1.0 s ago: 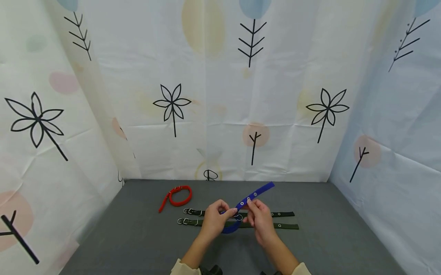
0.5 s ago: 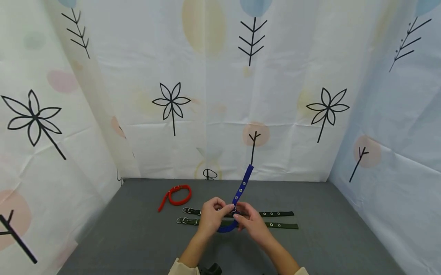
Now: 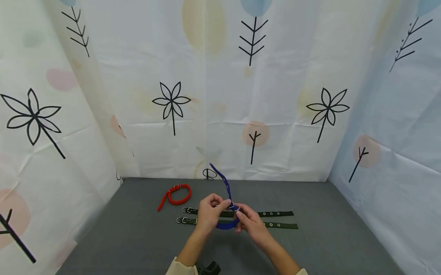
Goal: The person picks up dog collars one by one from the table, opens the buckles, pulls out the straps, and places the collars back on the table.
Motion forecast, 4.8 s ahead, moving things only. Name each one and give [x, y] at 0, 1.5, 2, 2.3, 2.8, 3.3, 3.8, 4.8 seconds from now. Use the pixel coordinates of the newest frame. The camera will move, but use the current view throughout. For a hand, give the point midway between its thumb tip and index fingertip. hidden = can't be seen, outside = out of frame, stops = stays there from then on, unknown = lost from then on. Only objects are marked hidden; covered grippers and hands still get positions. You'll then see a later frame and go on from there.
blue dog collar: [233, 209] [231, 212] [231, 212] [231, 212] [232, 212] [231, 213] [229, 216] [229, 224]
right hand: [233, 210] [233, 217] [234, 213] [234, 212] [240, 218] [235, 215] [234, 211] [237, 216]

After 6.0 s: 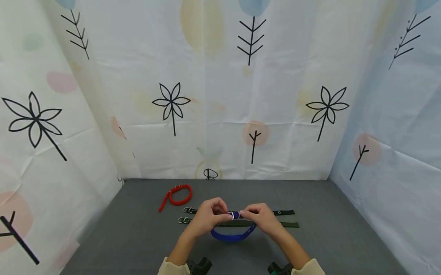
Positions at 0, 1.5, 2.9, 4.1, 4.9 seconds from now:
blue dog collar: [232, 233] [241, 232] [242, 207] stops
left hand: [228, 216] [192, 210] [190, 203] [189, 204] [193, 202]
right hand: [240, 216] [289, 208] [295, 208] stops

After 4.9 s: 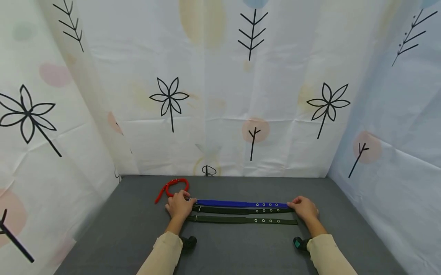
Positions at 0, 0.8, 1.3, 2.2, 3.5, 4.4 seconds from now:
red dog collar: [175, 186] [175, 186] [175, 186] [178, 188] [184, 188] [202, 195]
left hand: [191, 199] [193, 200] [181, 193] [168, 191] [171, 189] [190, 194]

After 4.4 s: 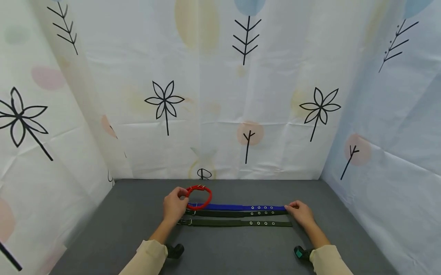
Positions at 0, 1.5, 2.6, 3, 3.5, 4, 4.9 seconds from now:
red dog collar: [198, 198] [225, 214] [230, 217] stops
left hand: [185, 197] [213, 211] [218, 210] [221, 209] [223, 213] [222, 215] [228, 214]
right hand: [289, 209] [252, 209] [239, 214] [239, 215] [238, 217] [238, 215] [228, 217]

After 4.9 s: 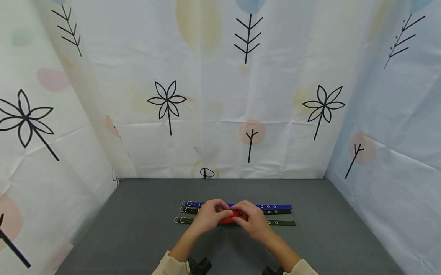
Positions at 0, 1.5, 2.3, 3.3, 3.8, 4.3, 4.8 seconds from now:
red dog collar: [231, 217] [232, 214] [232, 213] [234, 212] [236, 211] [236, 210] [237, 206]
right hand: [231, 216] [239, 208] [231, 212] [241, 204] [247, 197] [243, 198] [242, 199]

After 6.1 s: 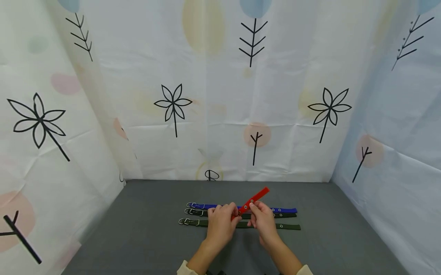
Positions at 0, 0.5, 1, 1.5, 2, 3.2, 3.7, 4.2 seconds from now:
red dog collar: [245, 208] [245, 208] [244, 208] [241, 209] [239, 212] [236, 212] stops
left hand: [239, 219] [240, 218] [239, 216] [235, 213] [235, 210] stops
right hand: [249, 205] [250, 205] [250, 204] [246, 204] [241, 206] [239, 211] [242, 213] [242, 214]

